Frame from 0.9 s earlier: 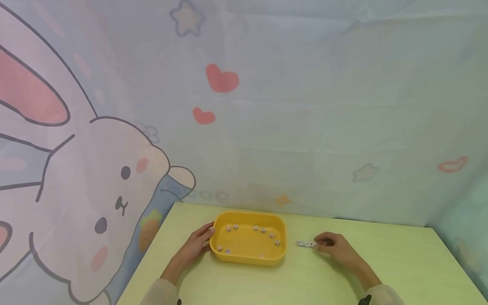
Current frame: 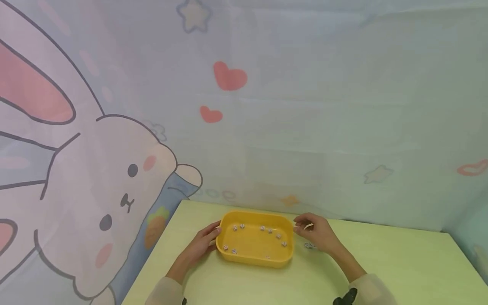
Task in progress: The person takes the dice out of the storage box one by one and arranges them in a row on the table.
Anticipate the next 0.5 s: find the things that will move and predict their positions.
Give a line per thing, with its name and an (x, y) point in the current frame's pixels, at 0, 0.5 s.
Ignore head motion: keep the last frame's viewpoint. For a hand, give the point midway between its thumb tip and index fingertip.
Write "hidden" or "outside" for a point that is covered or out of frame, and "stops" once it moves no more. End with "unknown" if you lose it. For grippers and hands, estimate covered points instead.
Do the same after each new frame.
right hand: (289, 221) (259, 222)

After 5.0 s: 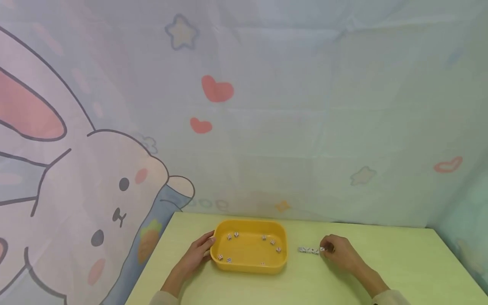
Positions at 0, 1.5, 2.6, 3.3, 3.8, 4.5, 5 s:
right hand: (315, 245) (281, 222) (259, 231) (262, 233) (261, 236) (261, 233) (260, 232)

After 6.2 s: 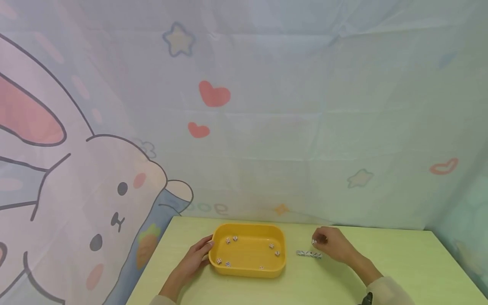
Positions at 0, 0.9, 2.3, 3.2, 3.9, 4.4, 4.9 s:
small white die: (314, 242) (324, 255) hidden (324, 255) stops
right hand: (307, 238) (317, 251) (263, 234) (265, 239) (266, 239) (266, 238) (252, 243)

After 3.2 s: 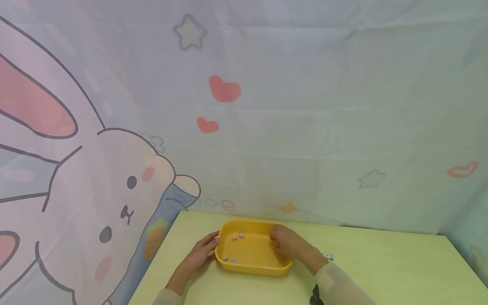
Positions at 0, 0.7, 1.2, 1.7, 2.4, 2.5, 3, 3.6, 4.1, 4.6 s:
small white die: hidden hidden hidden hidden (261, 246) (262, 242) (286, 234) (321, 236) (338, 254) (335, 256)
right hand: (271, 238) (272, 237) (272, 237) (258, 241) (260, 241) (262, 238) (282, 231) (314, 232) (331, 250) (328, 252)

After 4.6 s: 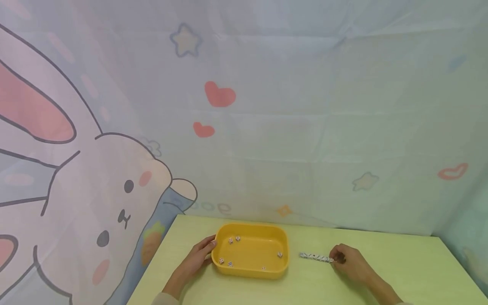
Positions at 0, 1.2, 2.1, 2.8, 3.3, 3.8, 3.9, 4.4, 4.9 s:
small white die: (280, 254) (280, 254) (280, 254) hidden hidden hidden hidden (313, 244) (343, 262)
right hand: (324, 255) (322, 248) (275, 240) (276, 242) (276, 251) (274, 247) (273, 245) (305, 240) (334, 256)

